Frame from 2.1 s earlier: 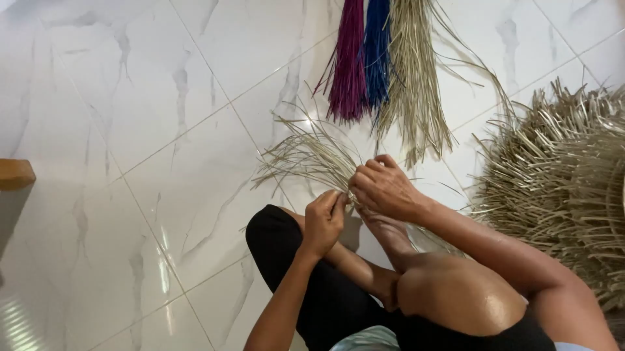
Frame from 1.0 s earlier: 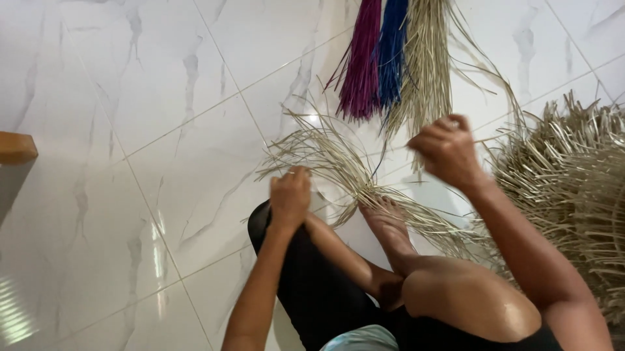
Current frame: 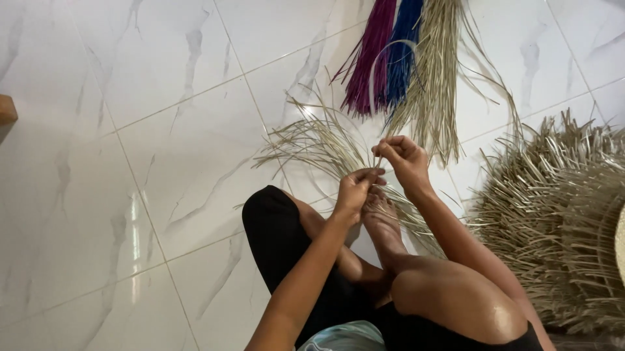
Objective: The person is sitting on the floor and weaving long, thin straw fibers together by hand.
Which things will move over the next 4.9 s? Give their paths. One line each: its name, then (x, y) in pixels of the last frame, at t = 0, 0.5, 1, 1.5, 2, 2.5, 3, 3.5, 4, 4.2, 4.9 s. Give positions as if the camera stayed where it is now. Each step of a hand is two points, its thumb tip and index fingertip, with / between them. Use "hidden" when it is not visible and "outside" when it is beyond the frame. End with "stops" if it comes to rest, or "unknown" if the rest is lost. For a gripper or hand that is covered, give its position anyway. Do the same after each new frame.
partly woven straw bundle: (355, 168) (355, 168) (355, 168) (356, 185) (358, 183) (357, 183) (357, 180) (358, 183) (359, 182) stops
single straw strand: (378, 161) (375, 146) (371, 169) (359, 178) (375, 167) (397, 149) (398, 150) (400, 149) hidden hidden hidden
left hand: (374, 171)/(381, 171) (320, 174)/(324, 173) (289, 174)/(290, 151) (356, 184)/(352, 184) (355, 182)/(353, 181) (355, 184)/(356, 181) (355, 183)/(358, 181) (359, 180)/(359, 180) (359, 180)/(359, 180) (359, 180)/(359, 180) (365, 182)/(361, 182)
right hand: (380, 145)/(383, 142) (433, 124)/(433, 121) (374, 174)/(378, 172) (363, 176)/(369, 174) (395, 156)/(397, 154) (367, 182)/(369, 177) (357, 178)/(361, 173) (360, 178)/(364, 180) (365, 183)/(370, 185) (361, 184)/(366, 180) (365, 196)/(365, 193)

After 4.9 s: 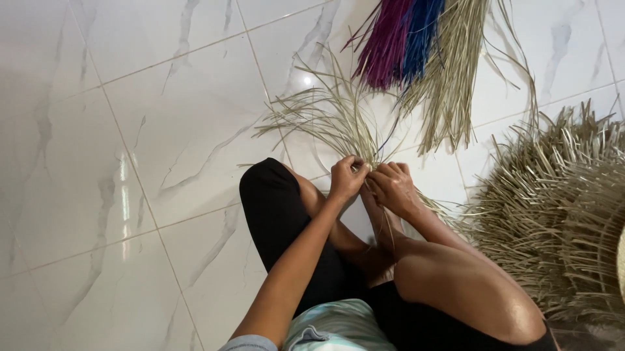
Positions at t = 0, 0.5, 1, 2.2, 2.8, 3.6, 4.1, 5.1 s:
partly woven straw bundle: (369, 164) (369, 163) (372, 166) (357, 182) stops
single straw strand: hidden hidden hidden (396, 159) (358, 191) (374, 141) (379, 141) (394, 140)
left hand: (370, 166)/(364, 166) (378, 167)/(365, 170) (370, 167)/(359, 171) (389, 166)/(385, 162) (360, 192)/(359, 193) (262, 172)/(264, 167) (369, 158)/(372, 159) (342, 170)/(341, 169)
right hand: (369, 180)/(369, 177) (368, 190)/(380, 182) (510, 192)/(495, 180) (392, 195)/(384, 172) (361, 202)/(361, 198) (484, 118)/(487, 119) (374, 157)/(373, 153) (454, 110)/(455, 105)

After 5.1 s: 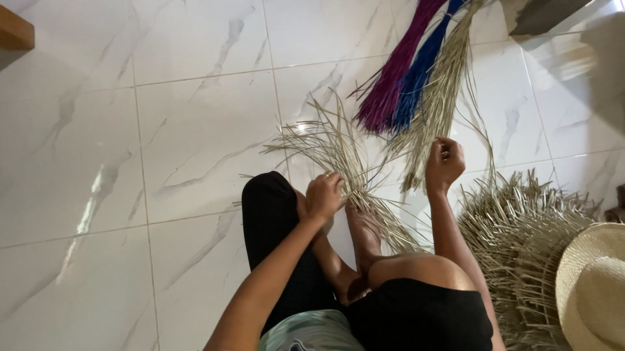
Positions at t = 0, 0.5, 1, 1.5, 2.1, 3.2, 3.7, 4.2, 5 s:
single straw strand: (389, 162) (365, 157) (385, 172) (356, 185) hidden hidden hidden hidden hidden
left hand: (343, 181)/(342, 181) (319, 164)/(322, 167) (297, 162)/(300, 158) (352, 190)/(348, 190) (350, 190)/(350, 190) (349, 190)/(351, 190) (353, 188)/(352, 189) (355, 191)/(352, 193) (364, 196)/(355, 193)
right hand: (437, 145)/(438, 141) (429, 141)/(428, 134) (380, 177)/(383, 175) (362, 186)/(365, 184) (357, 194)/(358, 187) (355, 193)/(355, 192) (357, 180)/(360, 179) (355, 204)/(355, 202) (362, 200)/(375, 184)

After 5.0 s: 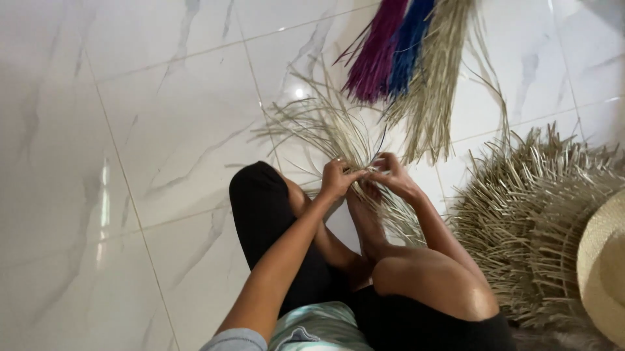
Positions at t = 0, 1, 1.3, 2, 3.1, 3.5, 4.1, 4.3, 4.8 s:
partly woven straw bundle: (363, 171) (366, 158) (360, 164) (360, 171) (359, 170) (354, 158) (362, 162) (362, 167) (363, 170)
left hand: (365, 173)/(356, 171) (322, 130)/(369, 144) (342, 113)/(369, 117) (359, 134)/(362, 128) (340, 110)/(346, 127) (304, 99)/(315, 122) (346, 152)/(329, 145) (354, 158)/(350, 160) (360, 172)/(356, 171)
right hand: (363, 178)/(377, 158) (378, 176)/(380, 160) (372, 191)/(373, 169) (373, 199)/(373, 191) (364, 201)/(384, 157) (366, 186)/(363, 170) (371, 181)/(375, 177) (373, 194)/(378, 184) (370, 180)/(371, 175)

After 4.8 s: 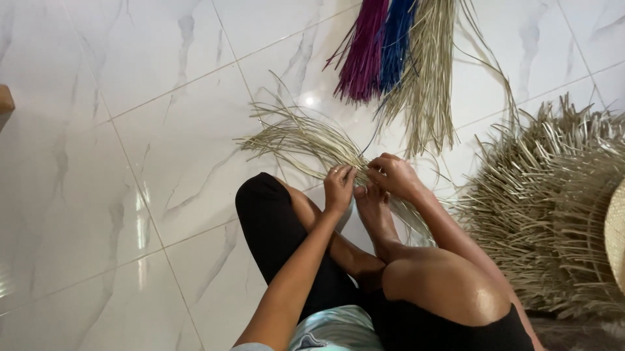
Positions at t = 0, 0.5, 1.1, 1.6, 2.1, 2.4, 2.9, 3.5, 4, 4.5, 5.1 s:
left hand: (358, 169)/(354, 169) (356, 173)/(355, 174) (355, 178)/(353, 181) (364, 180)/(357, 186) (362, 178)/(355, 183) (361, 179)/(356, 188) (361, 178)/(356, 186) (326, 186)/(330, 185) (310, 210)/(313, 210) (358, 182)/(348, 176) (355, 183)/(344, 175)
right hand: (370, 175)/(371, 169) (360, 178)/(370, 165) (373, 175)/(376, 170) (373, 205)/(367, 191) (378, 170)/(380, 177) (371, 164)/(378, 166) (361, 172)/(364, 170) (324, 207)/(325, 205) (320, 207)/(322, 204) (358, 178)/(361, 173) (357, 166)/(361, 163)

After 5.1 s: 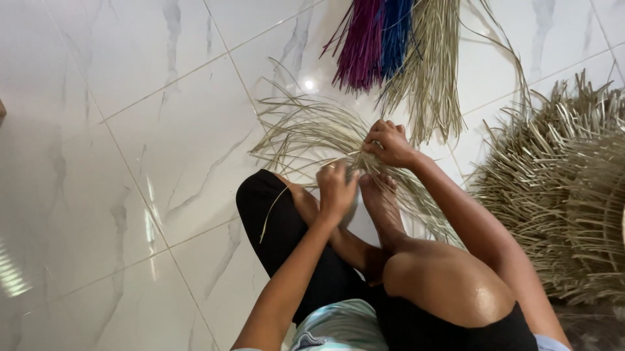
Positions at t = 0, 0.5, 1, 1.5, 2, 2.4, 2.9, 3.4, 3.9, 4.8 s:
left hand: (362, 171)/(350, 163) (357, 162)/(355, 159) (357, 163)/(357, 161) (359, 170)/(359, 168) (359, 173)/(359, 173) (362, 172)/(360, 172) (362, 171)/(362, 172) stops
right hand: (364, 151)/(369, 148) (364, 157)/(370, 152) (363, 162)/(369, 157) (365, 166)/(371, 162) (364, 169)/(369, 165) (367, 160)/(371, 155) (354, 162)/(360, 158) (374, 184)/(374, 182) stops

